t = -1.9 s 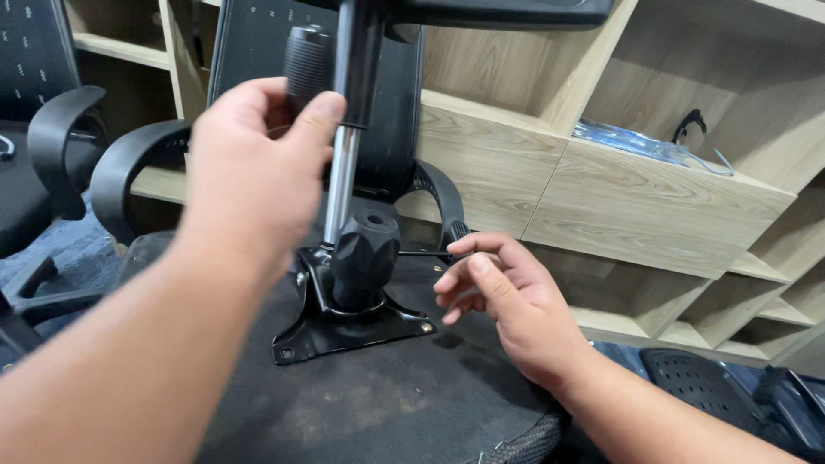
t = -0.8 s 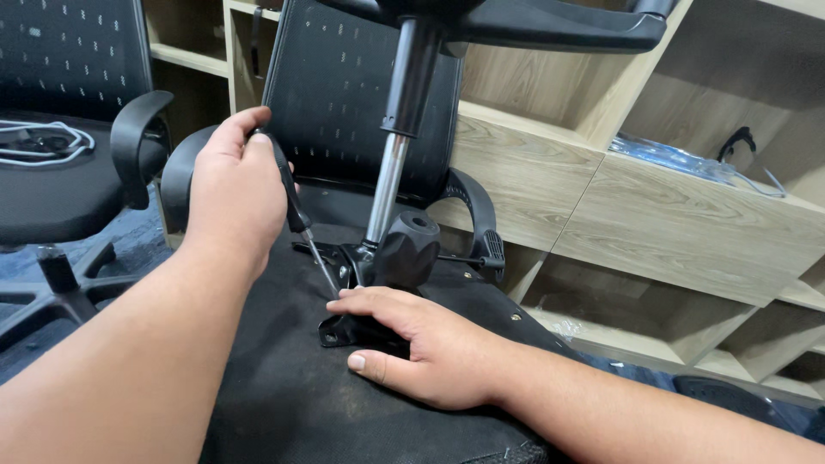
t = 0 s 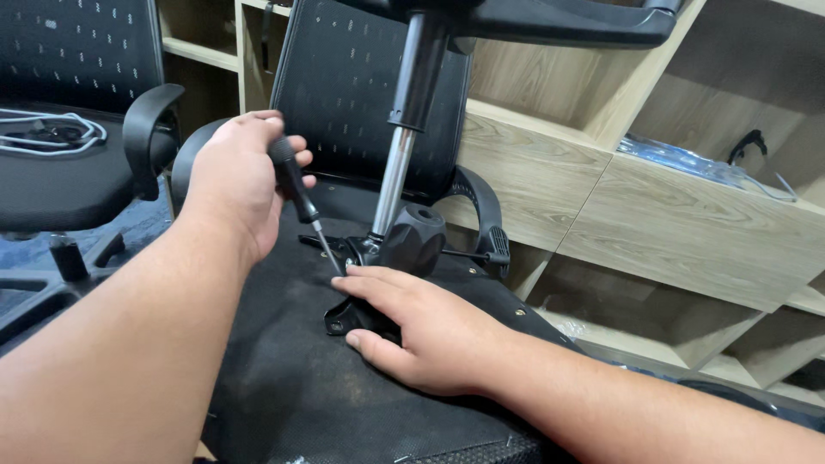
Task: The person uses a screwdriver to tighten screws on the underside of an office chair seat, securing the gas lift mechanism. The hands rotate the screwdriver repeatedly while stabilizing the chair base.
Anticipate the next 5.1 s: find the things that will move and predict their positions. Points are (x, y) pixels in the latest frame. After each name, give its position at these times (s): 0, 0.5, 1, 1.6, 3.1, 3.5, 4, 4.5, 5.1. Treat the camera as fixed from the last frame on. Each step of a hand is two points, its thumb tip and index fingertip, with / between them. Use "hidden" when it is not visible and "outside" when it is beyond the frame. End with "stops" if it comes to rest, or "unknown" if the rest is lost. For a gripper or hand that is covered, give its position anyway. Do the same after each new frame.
black-handled screwdriver: (302, 202) (296, 213) (293, 219) (300, 213) (318, 212) (319, 217) (294, 214) (302, 211) (303, 209)
left hand: (270, 119)/(281, 113) (245, 110)/(262, 135) (276, 120)/(267, 136) (290, 119)/(282, 133) (300, 95)/(303, 117) (283, 77)/(311, 128) (279, 118)/(277, 127) (286, 115)/(276, 122) (285, 116)/(279, 126)
right hand: (356, 344)/(339, 284) (345, 338)/(339, 278) (346, 345)/(333, 307) (346, 345)/(332, 310) (338, 331)/(345, 258) (330, 321)/(344, 249) (331, 329)/(335, 265) stops

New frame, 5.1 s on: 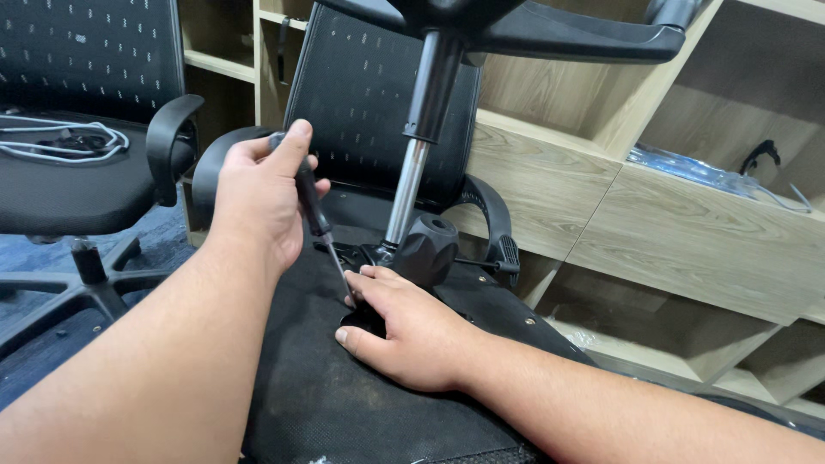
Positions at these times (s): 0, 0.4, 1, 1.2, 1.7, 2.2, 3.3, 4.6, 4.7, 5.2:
left hand: (299, 127)/(293, 136) (256, 131)/(298, 141) (278, 130)/(302, 144) (291, 141)/(281, 148) (293, 129)/(286, 141) (274, 126)/(293, 134) (266, 114)/(313, 139) (295, 128)/(298, 143) (304, 121)/(296, 141) (307, 125)/(300, 141)

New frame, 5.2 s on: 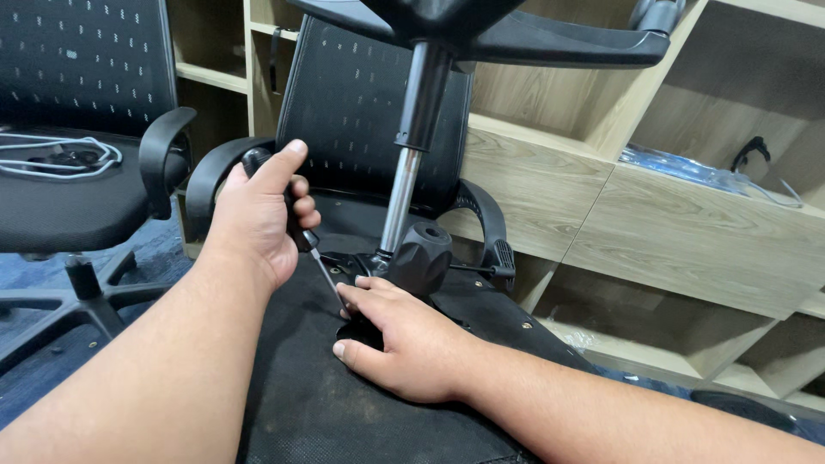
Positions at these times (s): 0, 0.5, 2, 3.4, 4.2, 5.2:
left hand: (298, 140)/(291, 156) (305, 139)/(305, 152) (253, 144)/(291, 148) (272, 130)/(268, 150) (293, 138)/(277, 153) (262, 138)/(274, 150)

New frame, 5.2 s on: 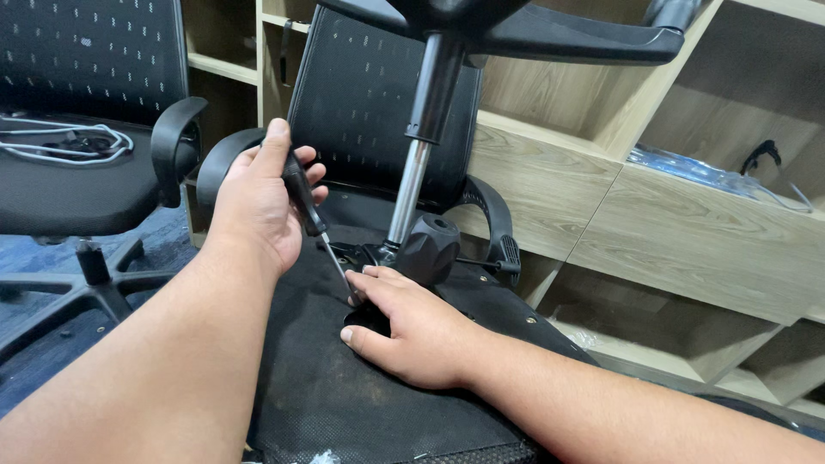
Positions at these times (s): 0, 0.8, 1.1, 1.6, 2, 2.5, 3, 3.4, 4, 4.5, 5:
left hand: (275, 125)/(286, 138) (296, 141)/(280, 148) (265, 127)/(302, 139) (273, 126)/(287, 143) (253, 138)/(293, 153) (256, 132)/(272, 155) (295, 130)/(294, 135) (249, 127)/(301, 133) (301, 110)/(288, 127) (314, 123)/(319, 126) (259, 133)/(295, 140)

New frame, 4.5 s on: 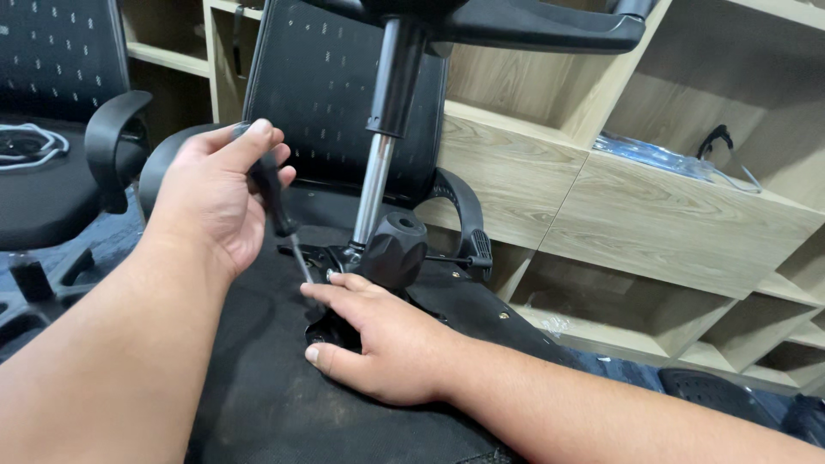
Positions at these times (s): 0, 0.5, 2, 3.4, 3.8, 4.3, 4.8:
left hand: (264, 121)/(272, 124) (203, 134)/(246, 140) (259, 122)/(259, 129) (277, 119)/(273, 123) (239, 118)/(262, 122) (232, 117)/(248, 138) (254, 126)/(245, 138)
right hand: (313, 360)/(307, 288) (315, 359)/(308, 290) (317, 358)/(303, 288) (316, 358)/(306, 303) (316, 358)/(303, 306) (320, 360)/(307, 311) (320, 359)/(308, 319)

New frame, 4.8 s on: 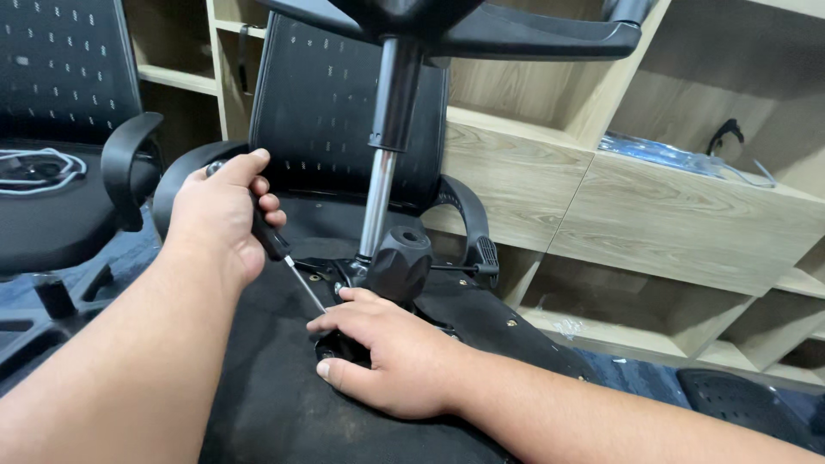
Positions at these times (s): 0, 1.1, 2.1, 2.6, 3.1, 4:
black-handled screwdriver: (273, 244) (273, 238) (274, 247) (294, 236) (288, 235) (276, 244)
left hand: (261, 149)/(252, 161) (233, 143)/(252, 161) (248, 143)/(247, 156) (277, 139)/(276, 148) (260, 138)/(279, 152) (263, 149)/(258, 159)

